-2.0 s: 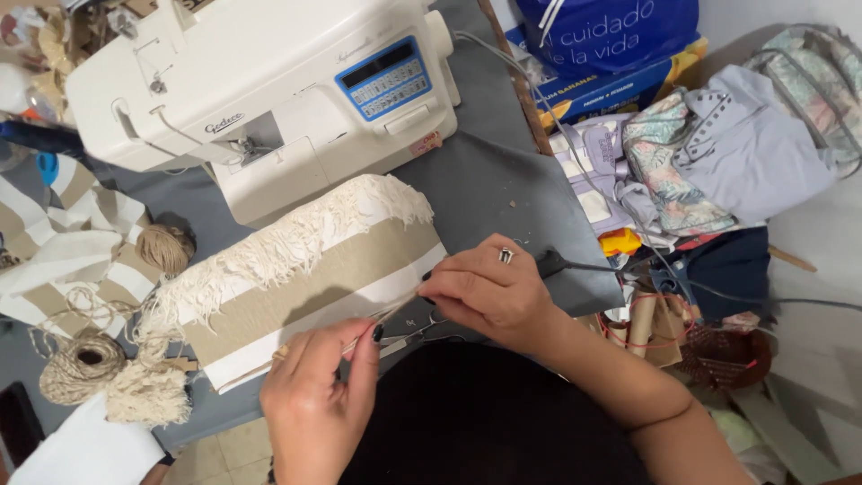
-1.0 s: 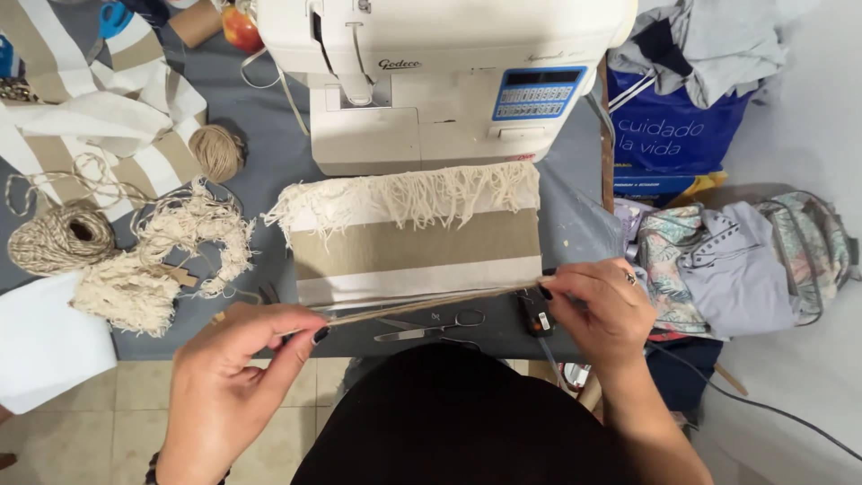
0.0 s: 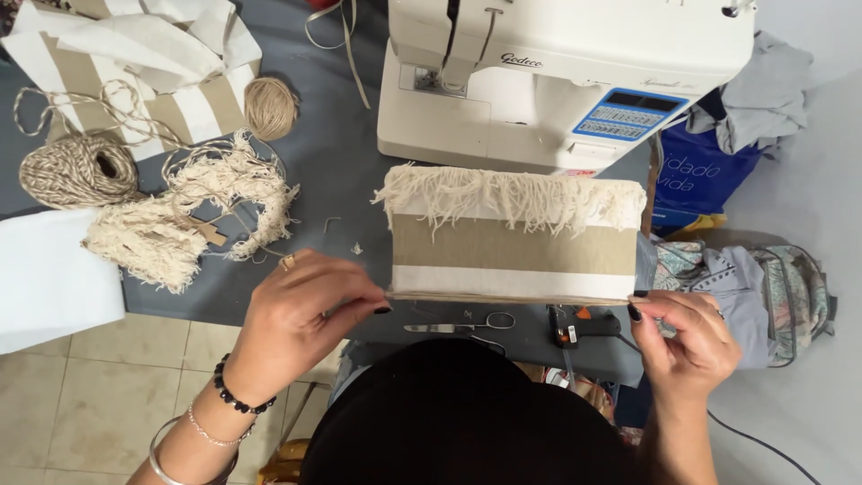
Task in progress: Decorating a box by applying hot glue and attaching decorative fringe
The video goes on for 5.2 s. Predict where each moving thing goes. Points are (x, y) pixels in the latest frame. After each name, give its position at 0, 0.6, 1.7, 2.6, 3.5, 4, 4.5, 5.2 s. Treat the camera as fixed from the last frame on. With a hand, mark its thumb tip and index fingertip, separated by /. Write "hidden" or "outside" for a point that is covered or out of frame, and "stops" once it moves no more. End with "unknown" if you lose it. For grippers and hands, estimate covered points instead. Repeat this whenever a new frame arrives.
length of jute twine: (509, 299) (508, 301) (498, 294) (496, 293) (507, 296) (513, 352) (439, 330) (498, 339)
left hand: (381, 299)/(379, 295) (377, 297)/(381, 294) (360, 292)/(367, 293) (356, 286)/(365, 286) (379, 286)/(382, 289) (367, 343)/(378, 346) (349, 344)/(356, 339) (352, 334)/(362, 339)
right hand: (641, 306)/(643, 307) (640, 306)/(643, 307) (637, 306)/(637, 300) (636, 305)/(636, 297) (648, 311)/(654, 308) (660, 364)/(667, 359) (529, 325)/(532, 323) (650, 349)/(645, 341)

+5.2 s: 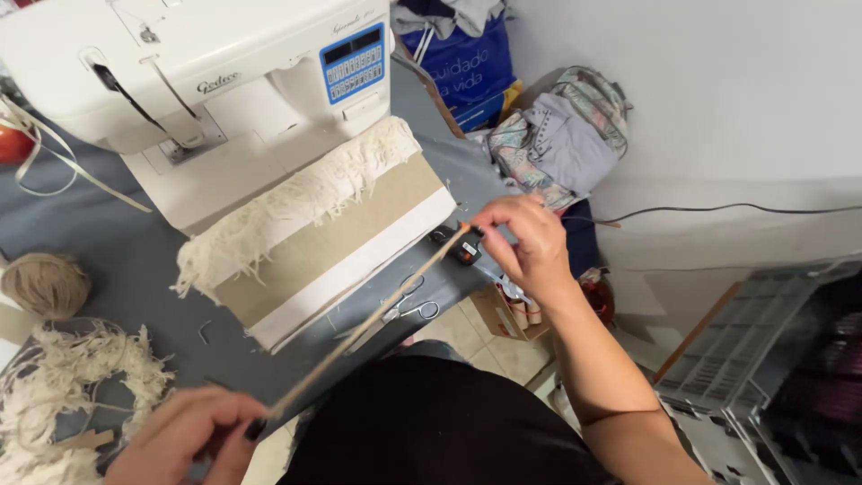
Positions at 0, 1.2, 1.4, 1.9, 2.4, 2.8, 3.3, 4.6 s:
striped fabric-covered box with fringe: (321, 236) (321, 236) (321, 236) (321, 236) (401, 165) (401, 162) (402, 163) (408, 158)
length of jute twine: (373, 318) (372, 311) (393, 303) (367, 313) (345, 281) (345, 276) (354, 286) (366, 292)
black hot glue gun: (461, 245) (576, 187) (584, 185) (569, 163) (572, 156) (565, 166) (563, 161) (531, 204)
left hand: (253, 422)/(270, 416) (343, 312)/(350, 304) (360, 303)/(366, 292) (340, 321)/(324, 318) (354, 292)/(311, 295) (356, 283)/(318, 287) (356, 287)/(327, 287) (354, 291)/(342, 287)
right hand: (479, 229)/(476, 226) (564, 213)/(548, 209) (576, 207)/(553, 209) (564, 184)/(540, 191) (563, 177)/(544, 189) (558, 188)/(543, 194) (556, 184)/(539, 191) (527, 218)/(520, 225)

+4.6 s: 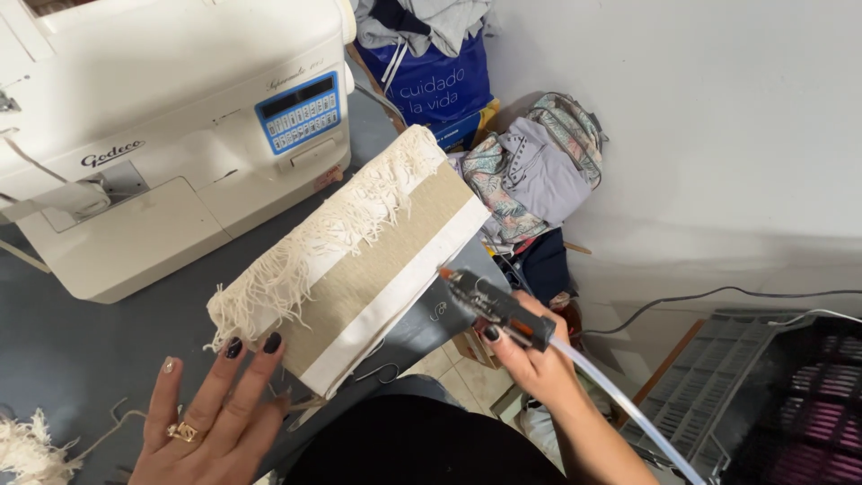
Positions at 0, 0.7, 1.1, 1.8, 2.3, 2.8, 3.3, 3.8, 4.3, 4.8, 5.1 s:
length of jute twine: (304, 407) (302, 405) (303, 406) (305, 401) (307, 397) (321, 413) (321, 422) hidden hidden hidden hidden
black hot glue gun: (498, 307) (506, 299) (504, 305) (478, 332) (475, 346) (460, 368) (456, 385) (435, 408) (423, 424) (440, 418) (453, 386)
left hand: (289, 408)/(275, 402) (282, 419)/(278, 408) (279, 424)/(278, 405) (287, 434)/(280, 413) (282, 424)/(279, 410) (312, 474)/(314, 421) (311, 468)/(317, 422) (306, 449)/(310, 425) (301, 444)/(302, 431) (308, 453)/(308, 429) (310, 460)/(315, 426)
right hand: (493, 325)/(486, 323) (495, 323)/(489, 329) (493, 327)/(490, 328) (474, 351)/(477, 349) (464, 367)/(472, 361) (450, 384)/(457, 374) (442, 408)/(450, 387) (422, 429)/(433, 400) (412, 444)/(422, 410) (425, 431)/(437, 404) (440, 405)/(452, 387)

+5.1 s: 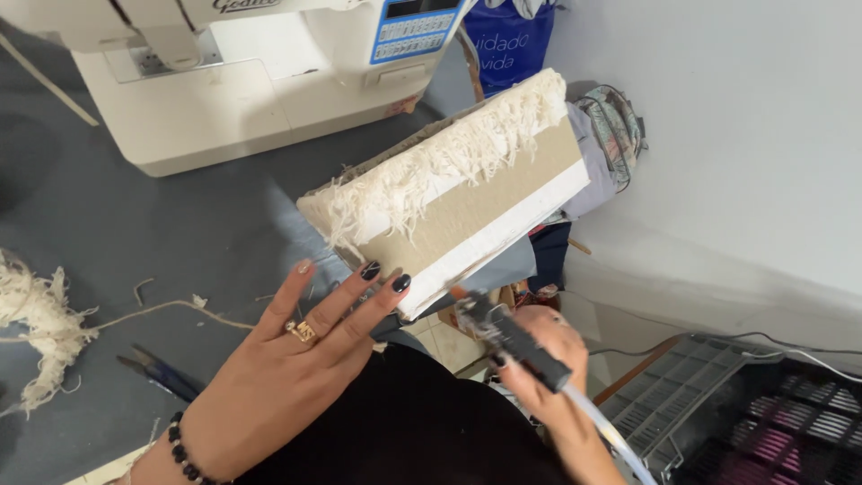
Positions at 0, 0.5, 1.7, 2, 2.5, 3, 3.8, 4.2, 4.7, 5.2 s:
striped fabric-covered box with fringe: (448, 193) (456, 192) (453, 191) (443, 194) (412, 193) (391, 194) (463, 190) stops
length of jute twine: hidden (378, 345) (381, 342) (372, 346) (353, 346) (364, 347) (387, 349) (443, 417) (433, 428) (489, 359)
black hot glue gun: (512, 339) (508, 340) (556, 286) (563, 278) (593, 239) (597, 236) (479, 267) (460, 252) stops
left hand: (364, 378)/(370, 347) (364, 380)/(370, 347) (363, 377)/(359, 343) (347, 355)/(341, 346) (322, 357)/(307, 357) (296, 364)/(290, 365) (344, 397)/(355, 376) (408, 449)/(413, 428) outside/(341, 472) (370, 425)/(387, 411)
right hand: (501, 354)/(507, 341) (506, 353)/(504, 332) (553, 299)/(551, 295) (566, 292)/(558, 284) (591, 252)/(584, 254) (597, 246)/(591, 244) (508, 270)/(488, 249) (496, 337)/(474, 313) (528, 387)/(510, 380) (583, 309)/(578, 299)

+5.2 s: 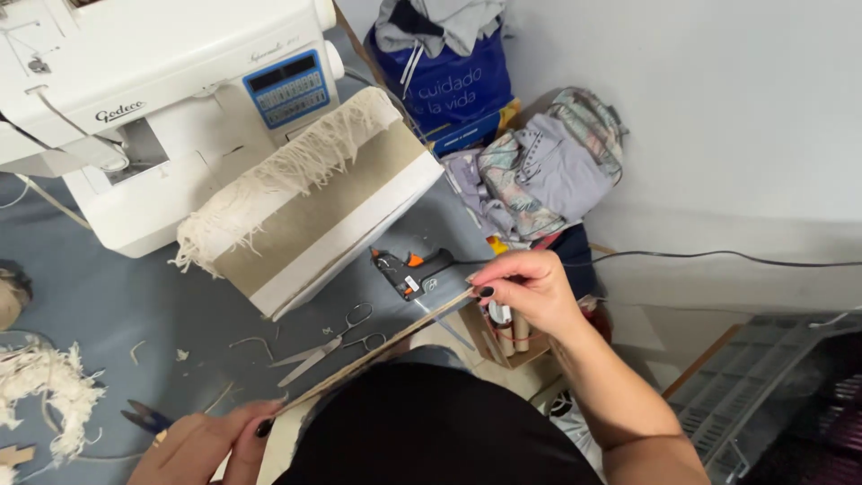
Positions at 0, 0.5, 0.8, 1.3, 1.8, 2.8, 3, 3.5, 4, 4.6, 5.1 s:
length of jute twine: (377, 352) (357, 354) (356, 338) (358, 272) (363, 260) (358, 249) (359, 246) (357, 247) (357, 251) stops
left hand: (252, 423)/(273, 410) (218, 448)/(242, 423) (225, 435)/(247, 423) (244, 361)/(251, 345) (248, 358)/(258, 327) (256, 325)/(257, 318) (258, 324)/(259, 318) (257, 326)/(256, 321) (257, 329)/(257, 322) (253, 337)/(252, 325) (255, 336)/(254, 325)
right hand: (482, 291)/(476, 282) (493, 269)/(477, 265) (493, 244)/(479, 238) (465, 187)/(458, 183) (464, 181)/(460, 181) (453, 172)/(445, 164) (449, 171)/(444, 164) (452, 172)/(443, 164) (449, 176)/(448, 167) (455, 171)/(448, 164) (444, 183)/(470, 156)

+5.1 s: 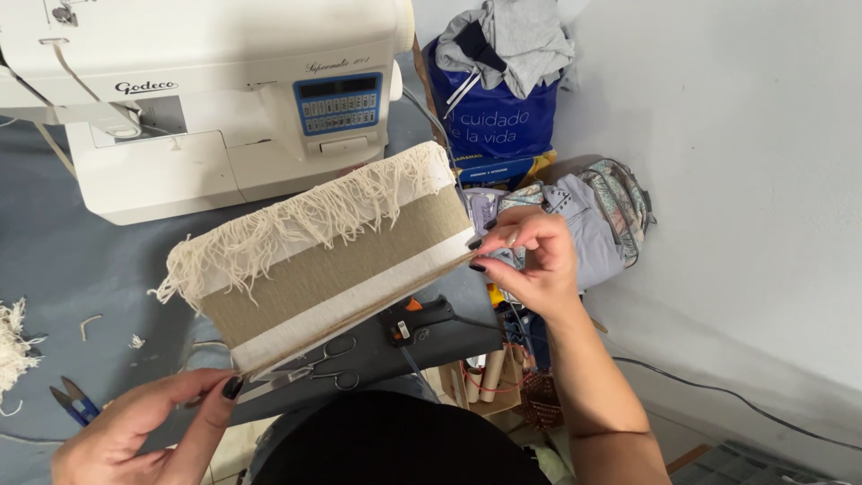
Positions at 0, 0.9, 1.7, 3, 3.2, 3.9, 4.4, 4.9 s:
striped fabric-covered box with fringe: (326, 256) (329, 259) (330, 260) (322, 266) (317, 268) (309, 271) (307, 272) (289, 279)
length of jute twine: (358, 317) (352, 319) (348, 326) (313, 344) (311, 343) (306, 346) (293, 352) (276, 366)
left hand: (220, 385)/(223, 370) (226, 392)/(225, 375) (233, 398)/(240, 388) (247, 388)/(252, 380) (244, 390)/(249, 377) (244, 392)/(253, 377) (248, 387)/(257, 373) (244, 392)/(257, 385)
right hand: (479, 262)/(518, 246) (472, 263)/(507, 256) (456, 274)/(476, 263) (381, 308)/(386, 305) (382, 308)/(389, 309) (382, 321)/(386, 325) (348, 323)/(353, 328) (311, 348)/(309, 350)

